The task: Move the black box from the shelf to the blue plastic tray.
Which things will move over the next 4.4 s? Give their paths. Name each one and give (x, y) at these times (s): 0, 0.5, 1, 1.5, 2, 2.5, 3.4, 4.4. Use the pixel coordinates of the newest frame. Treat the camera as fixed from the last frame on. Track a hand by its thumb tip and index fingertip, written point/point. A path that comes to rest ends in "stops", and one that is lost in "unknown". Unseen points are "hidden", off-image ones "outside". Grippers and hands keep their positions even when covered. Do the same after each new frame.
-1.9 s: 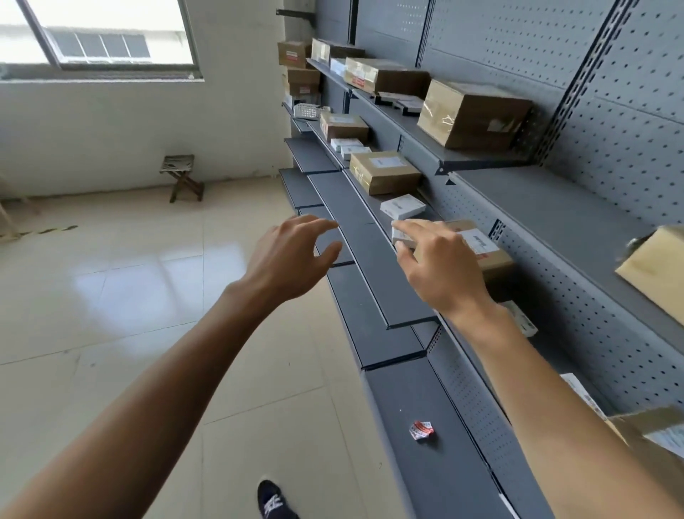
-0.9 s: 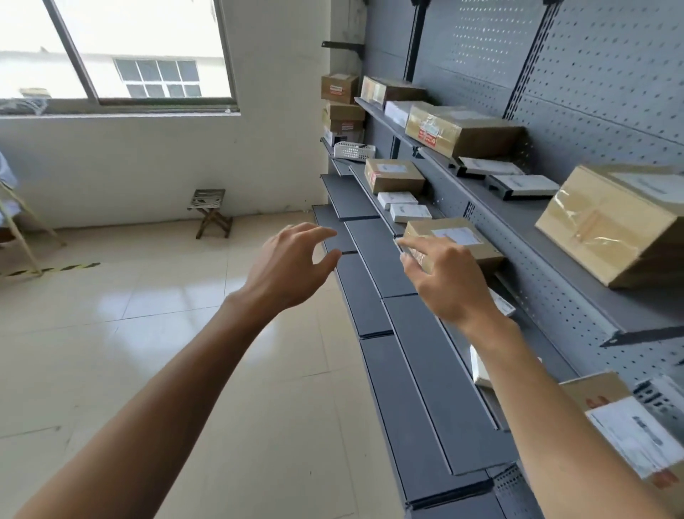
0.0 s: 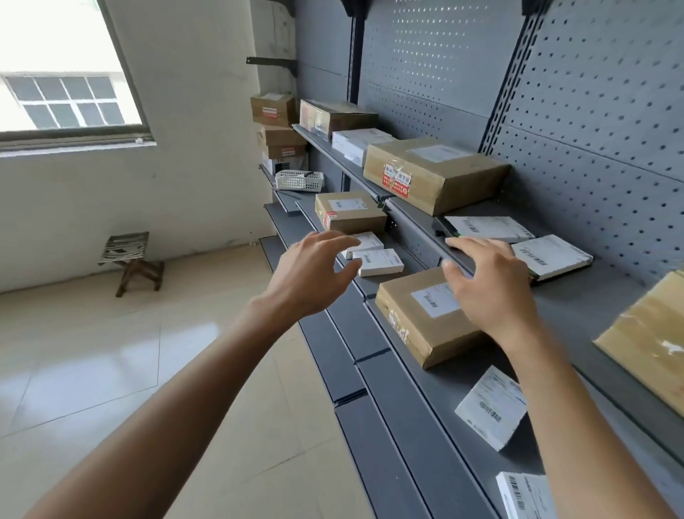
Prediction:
flat black box with white label and green mark: (486, 228) (486, 228) (486, 228) (490, 228) (469, 229) (466, 242) hidden hidden
flat black box with white label: (549, 257) (549, 257) (549, 257) (544, 261) (528, 274) (520, 312) hidden hidden
left hand: (360, 257)/(360, 238) (433, 228)/(439, 210) (484, 236)/(490, 218) (475, 242)/(489, 228) (450, 241)/(467, 230) (438, 258)/(461, 245) unknown
right hand: (450, 260)/(451, 240) (495, 258)/(502, 246) (509, 257)/(514, 245) (496, 269)/(511, 271) (475, 277)/(500, 269) (454, 316)/(486, 303) unknown

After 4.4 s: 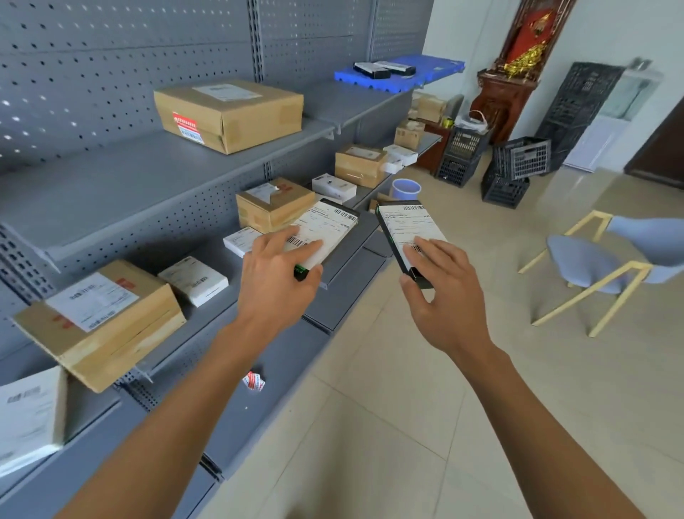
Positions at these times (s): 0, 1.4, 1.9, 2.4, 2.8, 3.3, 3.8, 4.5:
flat black box with white label and green mark: (321, 234) (422, 138) (425, 111) (426, 91) (413, 69) (387, 56) (379, 59) (378, 63)
flat black box with white label: (413, 239) (474, 156) (470, 129) (464, 111) (441, 90) (412, 66) (397, 68) (383, 70)
left hand: (314, 266)/(317, 241) (421, 153)/(421, 140) (423, 124)/(424, 114) (425, 102)/(425, 93) (415, 76)/(413, 68) (391, 59)/(386, 54) (384, 64)/(376, 56) (407, 75)/(406, 77)
right hand: (406, 276)/(410, 249) (469, 164)/(474, 152) (460, 134)/(466, 124) (458, 112)/(463, 104) (444, 90)/(445, 84) (417, 66)/(418, 59) (403, 68)/(404, 63) (425, 74)/(420, 72)

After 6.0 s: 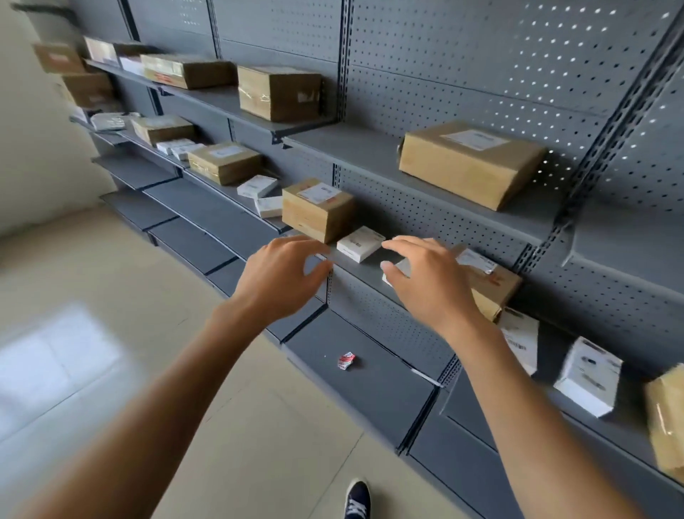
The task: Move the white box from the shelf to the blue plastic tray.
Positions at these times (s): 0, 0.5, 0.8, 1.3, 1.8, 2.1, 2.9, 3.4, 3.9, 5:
left hand: (333, 258)/(335, 249) (282, 206)/(279, 198) (256, 191)/(253, 182) (166, 171)/(162, 162) (98, 149)/(96, 142) (99, 137)/(97, 133) (79, 113)/(77, 111) (46, 90)/(46, 86) (85, 72)/(86, 67) (123, 62)/(130, 58)
right hand: (387, 260)/(386, 241) (317, 205)/(315, 194) (287, 187)/(284, 175) (200, 172)/(196, 164) (135, 150)/(133, 144) (132, 140)/(130, 136) (108, 114)/(106, 112) (79, 84)/(78, 82) (104, 63)/(102, 59) (130, 62)/(134, 53)

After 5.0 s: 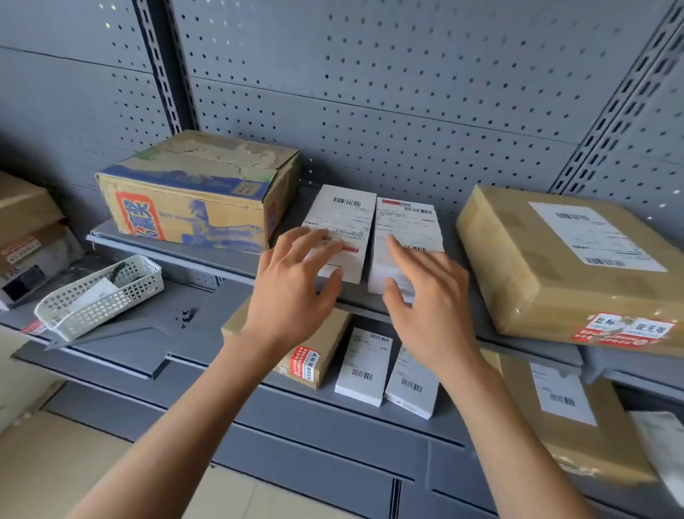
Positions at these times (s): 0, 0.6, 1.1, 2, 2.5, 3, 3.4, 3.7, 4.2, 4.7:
large white box with barcode label: (338, 229) (330, 240) (330, 241) (318, 273) (416, 407) outside outside outside outside hidden
large white box with red-cornered label: (407, 243) (412, 258) (414, 258) (431, 296) (650, 470) outside outside hidden hidden hidden
left hand: (336, 269)/(341, 245) (350, 285)/(335, 241) (346, 287)/(335, 247) (332, 338)/(323, 288) outside/(428, 465) outside outside outside outside unknown
right hand: (391, 279)/(390, 239) (380, 294)/(389, 273) (380, 292)/(391, 262) (408, 355)/(417, 323) outside outside unknown

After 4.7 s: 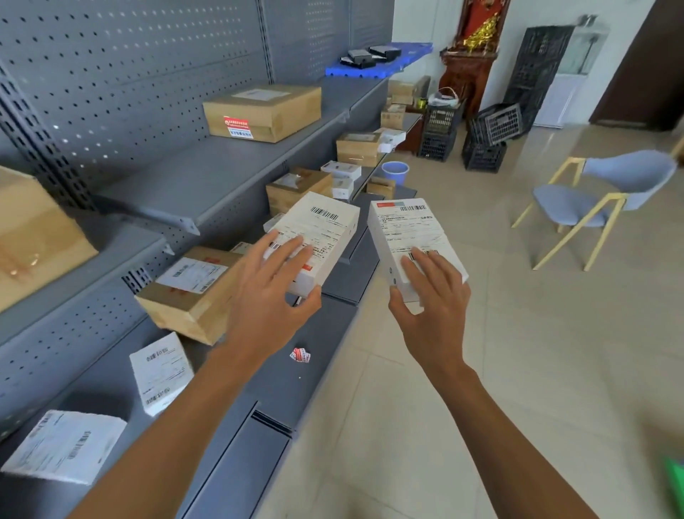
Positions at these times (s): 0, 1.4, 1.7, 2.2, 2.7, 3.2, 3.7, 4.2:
large white box with barcode label: (311, 241) (473, 139) (499, 126) (496, 124) (479, 91) (469, 85) (453, 73) (426, 53)
large white box with red-cornered label: (415, 246) (544, 137) (571, 121) (557, 115) (527, 83) (513, 77) (495, 64) (466, 43)
left hand: (316, 284)/(303, 249) (476, 153)/(472, 135) (506, 137)/(504, 119) (503, 129)/(500, 115) (483, 96)/(480, 83) (475, 88)/(472, 77) (467, 70)/(461, 62) (443, 52)/(436, 45)
right hand: (391, 287)/(410, 258) (522, 159)/(532, 144) (553, 138)/(563, 125) (543, 132)/(552, 120) (515, 98)/(522, 87) (503, 90)/(509, 80) (489, 76)/(494, 66) (463, 54)/(466, 45)

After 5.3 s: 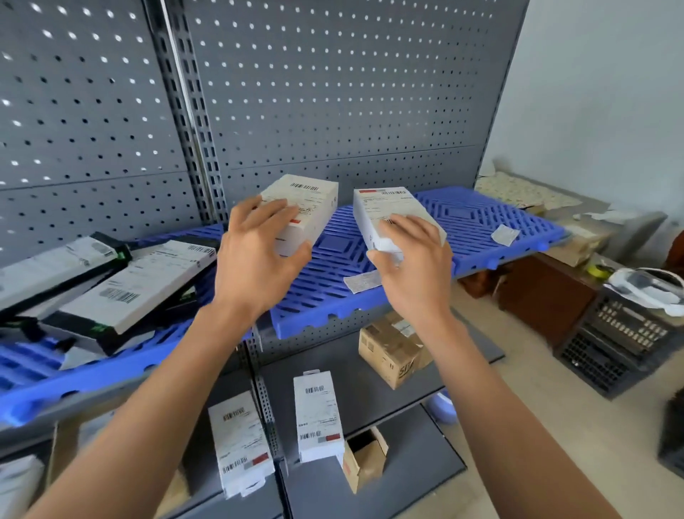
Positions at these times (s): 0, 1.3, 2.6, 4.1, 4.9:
large white box with barcode label: (296, 212) (281, 239) (281, 239) hidden hidden
large white box with red-cornered label: (394, 220) (380, 238) (380, 238) hidden hidden
small white box with red mark: (240, 443) (240, 443) (240, 443) (239, 436) (258, 487)
small white box with hang tab: (317, 415) (317, 415) (317, 415) (311, 405) (323, 436)
left hand: (305, 243)/(290, 209) (309, 270)/(295, 246) (267, 508)/(267, 493) (279, 458)/(249, 431) outside/(264, 488)
right hand: (375, 254)/(379, 232) (387, 258)/(381, 239) (342, 464)/(329, 446) (298, 454)/(300, 419) (322, 493)/(314, 450)

